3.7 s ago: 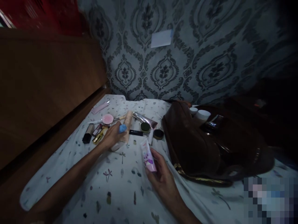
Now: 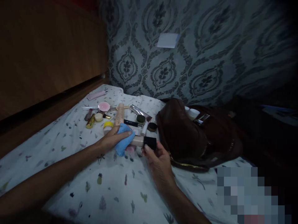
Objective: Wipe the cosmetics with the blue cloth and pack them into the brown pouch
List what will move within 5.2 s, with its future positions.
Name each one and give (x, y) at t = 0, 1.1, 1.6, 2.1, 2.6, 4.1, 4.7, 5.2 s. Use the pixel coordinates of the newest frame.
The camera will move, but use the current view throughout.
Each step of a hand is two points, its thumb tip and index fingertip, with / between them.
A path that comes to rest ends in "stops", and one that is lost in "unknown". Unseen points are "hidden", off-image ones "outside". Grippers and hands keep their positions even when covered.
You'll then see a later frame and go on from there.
blue cloth: (124, 139) (125, 148) (126, 147) (125, 146) (120, 144) (133, 152) (124, 151) (138, 177)
foundation bottle with black cap: (142, 142) (147, 147) (140, 151) (142, 153) (140, 157) (143, 159) (142, 161) (160, 146)
left hand: (132, 131)/(129, 131) (137, 139)/(134, 138) (136, 140)/(134, 131) (140, 140)/(138, 134) (135, 130)/(131, 137) (138, 144)/(137, 141) (139, 136)/(138, 137) (156, 164)/(150, 136)
right hand: (144, 143)/(146, 139) (140, 149)/(143, 143) (143, 148)/(139, 144) (139, 155)/(136, 154) (137, 158)/(133, 149) (143, 151)/(138, 150) (145, 152)/(138, 153) (164, 147)/(157, 138)

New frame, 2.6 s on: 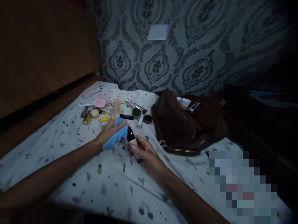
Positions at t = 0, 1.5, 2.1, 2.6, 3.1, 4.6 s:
blue cloth: (116, 135) (128, 140) (120, 140) (134, 162) (188, 141) (182, 141)
foundation bottle with black cap: (135, 144) (137, 145) (137, 148) (151, 133) (264, 108) (212, 121)
left hand: (129, 120)/(127, 129) (132, 132)/(131, 131) (133, 125)/(133, 128) (150, 149)/(144, 125) (205, 136)/(203, 121) (186, 148)/(195, 145)
right hand: (132, 145)/(128, 138) (137, 139)/(133, 139) (138, 138)/(133, 141) (155, 132)/(150, 125) (256, 119)/(258, 100) (220, 123)/(209, 118)

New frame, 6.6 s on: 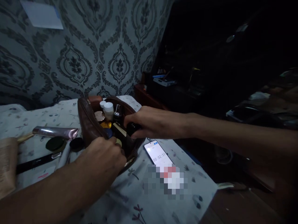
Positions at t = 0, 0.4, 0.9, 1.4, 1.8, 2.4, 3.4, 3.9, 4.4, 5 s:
blue cloth: hidden hidden hidden hidden (99, 175) (96, 176) hidden hidden (85, 197) hidden
foundation bottle with black cap: (125, 129) (125, 131) (122, 128) (123, 129) (119, 129) (120, 130) hidden hidden hidden (120, 129)
left hand: (107, 166)/(115, 164) (111, 162)/(122, 154) (119, 149)/(126, 147) (119, 146)/(125, 144) (121, 148)/(127, 144) (122, 147)/(127, 146) (72, 179)/(108, 157) (71, 181)/(107, 159) (74, 178)/(106, 156) (66, 180)/(106, 155)
right hand: (134, 136)/(126, 132) (132, 137)/(126, 130) (131, 140)/(120, 121) (137, 133)/(131, 133) (136, 127)/(132, 128) (133, 126)/(133, 112) (117, 136)/(115, 137) (115, 133)/(116, 134) unknown

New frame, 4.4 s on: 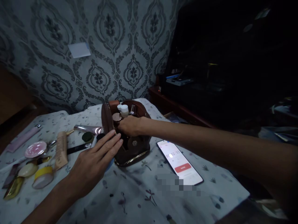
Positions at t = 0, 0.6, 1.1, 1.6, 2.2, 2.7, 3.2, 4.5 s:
blue cloth: (109, 164) hidden hidden hidden hidden hidden (95, 186) (39, 177)
left hand: (103, 153)/(122, 141) (98, 155)/(122, 141) (103, 154)/(121, 141) (103, 155)/(123, 142) (104, 154)/(123, 141) (106, 154)/(124, 141) (97, 175)/(104, 163) (48, 171)/(49, 162)

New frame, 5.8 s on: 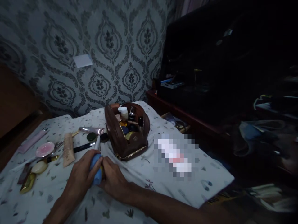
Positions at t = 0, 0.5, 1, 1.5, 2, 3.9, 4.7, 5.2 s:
blue cloth: (96, 169) (86, 165) (85, 171) (82, 175) (85, 174) (98, 157) (115, 140) (115, 141)
small jar with yellow lid: (102, 172) (96, 165) (95, 165) (92, 171) (94, 170) (107, 143) (119, 118) (121, 118)
left hand: (101, 157)/(100, 154) (89, 152)/(93, 150) (92, 161)/(95, 159) (89, 165)/(92, 162) (92, 165)/(93, 164) (103, 132)/(111, 132) (120, 143)/(123, 132) (119, 143)/(123, 132)
right hand: (96, 180)/(96, 168) (90, 177)/(91, 161) (91, 172)/(94, 167) (94, 169)/(91, 176) (91, 194)/(95, 169) (103, 149)/(104, 130) (122, 119)/(119, 115) (123, 120)/(121, 119)

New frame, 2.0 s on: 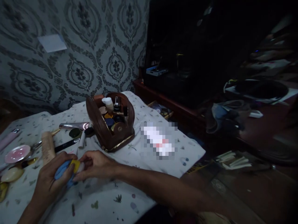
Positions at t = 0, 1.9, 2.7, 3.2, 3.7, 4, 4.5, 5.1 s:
blue cloth: (65, 172) (76, 153) (96, 133) (96, 134) (95, 136) (95, 136) (86, 156) (56, 160)
small jar with yellow lid: (77, 167) (86, 138) (103, 110) (105, 110) (106, 110) stops
left hand: (73, 162)/(75, 161) (80, 125)/(92, 125) (101, 135)/(105, 124) (100, 135)/(105, 123) (98, 136)/(104, 124) (98, 137)/(104, 124) (86, 159)/(95, 146) (60, 150)/(65, 147)
right hand: (72, 192)/(78, 165) (78, 144)/(78, 123) (106, 111)/(102, 107) (107, 111)/(105, 111) (112, 114)/(111, 115) (121, 114)/(123, 117) (122, 115)/(122, 118) (87, 139)/(92, 144)

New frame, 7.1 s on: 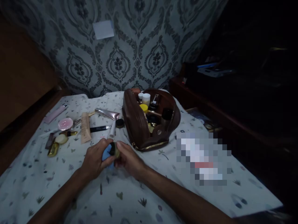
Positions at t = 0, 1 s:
blue cloth: (108, 153) (101, 162)
small green jar with dark lid: (115, 150) (110, 162)
left hand: (112, 153)/(113, 142) (102, 157)/(110, 148)
right hand: (116, 141)/(113, 150) (113, 156)/(106, 159)

